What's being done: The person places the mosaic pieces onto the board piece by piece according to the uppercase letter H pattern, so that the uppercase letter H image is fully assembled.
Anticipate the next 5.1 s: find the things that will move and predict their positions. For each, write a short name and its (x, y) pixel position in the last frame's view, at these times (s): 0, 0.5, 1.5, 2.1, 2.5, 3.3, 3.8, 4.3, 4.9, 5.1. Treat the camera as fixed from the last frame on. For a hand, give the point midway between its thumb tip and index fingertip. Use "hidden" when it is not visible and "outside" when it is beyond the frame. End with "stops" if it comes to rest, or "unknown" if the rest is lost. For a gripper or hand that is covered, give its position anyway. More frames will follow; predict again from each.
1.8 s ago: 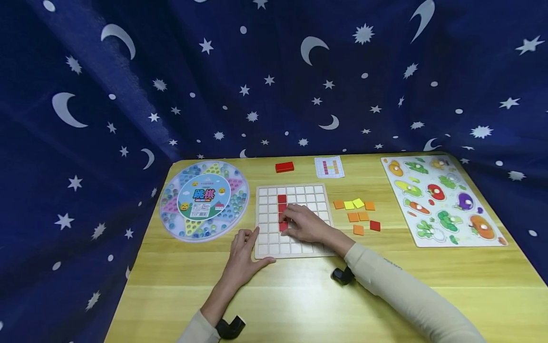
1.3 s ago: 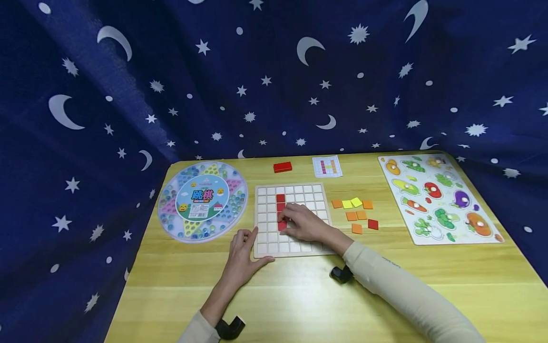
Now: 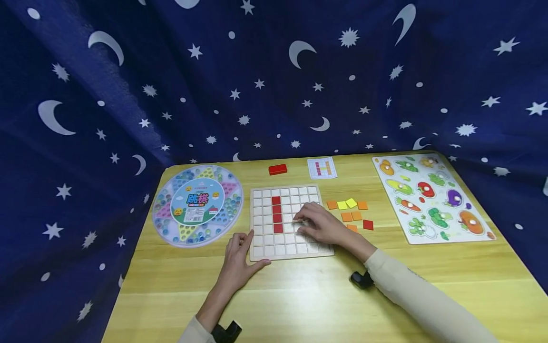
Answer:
red square mosaic tile: (368, 225) (368, 225) (366, 224) (361, 223) (360, 220) (359, 220) (357, 218) (327, 217) (283, 235) (281, 235)
right hand: (303, 229) (352, 223) (369, 224) (364, 224) (364, 221) (363, 219) (361, 219) (330, 218) (284, 236) (282, 238)

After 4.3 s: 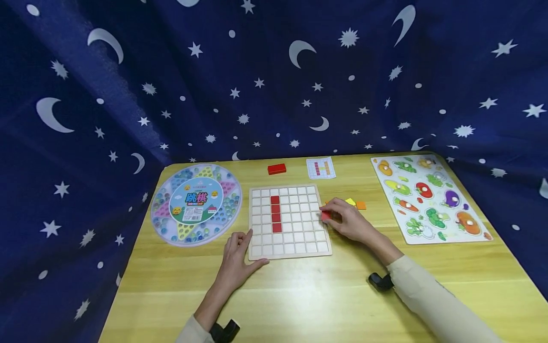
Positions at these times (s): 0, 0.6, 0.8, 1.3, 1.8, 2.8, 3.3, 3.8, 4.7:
red square mosaic tile: (325, 216) (282, 234) (280, 235) stops
right hand: (328, 218) (283, 236) (281, 237) (277, 241) (278, 242) (279, 244) (295, 237) (345, 209) (352, 203)

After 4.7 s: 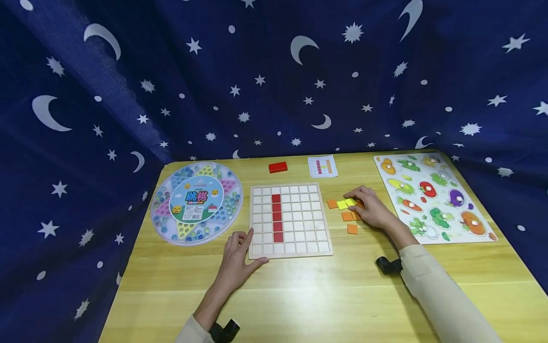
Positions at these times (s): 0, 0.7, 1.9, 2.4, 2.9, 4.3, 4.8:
yellow square mosaic tile: (350, 202) (350, 202) (351, 200) (349, 198) (326, 200) (286, 216) (287, 215)
right hand: (354, 203) (354, 203) (354, 200) (353, 199) (329, 201) (288, 219) (289, 219)

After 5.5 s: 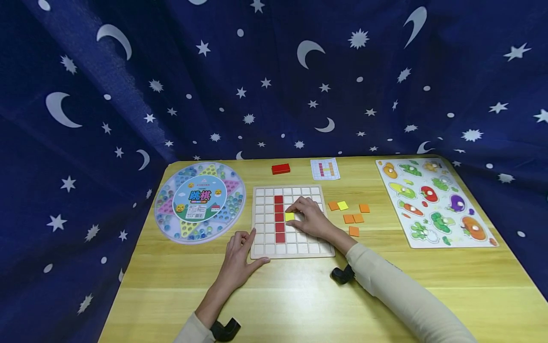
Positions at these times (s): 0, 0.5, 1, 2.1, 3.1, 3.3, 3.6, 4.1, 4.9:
right hand: (292, 220) (292, 220) (292, 221) (340, 204) (350, 206) stops

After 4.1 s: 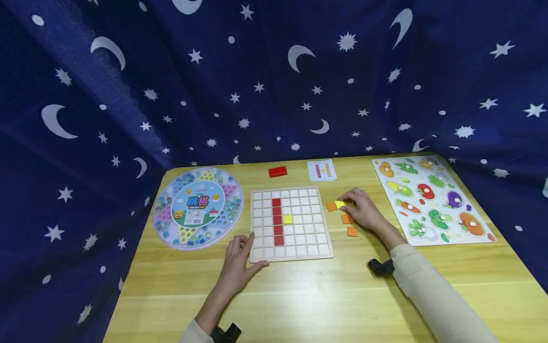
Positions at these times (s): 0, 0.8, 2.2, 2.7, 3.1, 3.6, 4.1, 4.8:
yellow square mosaic tile: (340, 204) (340, 202) (298, 215) (297, 217) stops
right hand: (347, 205) (347, 202) (304, 217) (303, 220) stops

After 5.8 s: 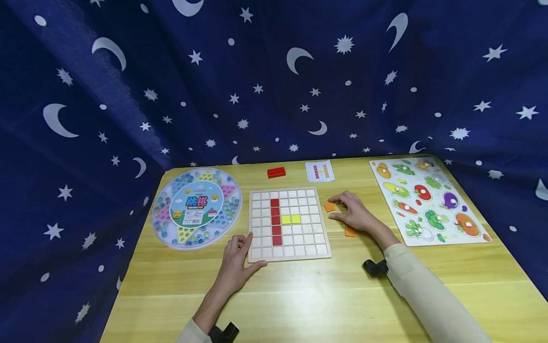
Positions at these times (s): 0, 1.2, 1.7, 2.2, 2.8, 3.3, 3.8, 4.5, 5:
orange square mosaic tile: (330, 207) (330, 207) (331, 207) (330, 207) (330, 207) (331, 206) (325, 201) (304, 199) (302, 201)
right hand: (336, 209) (337, 208) (336, 208) (336, 208) (336, 208) (337, 207) (332, 203) (311, 201) (308, 202)

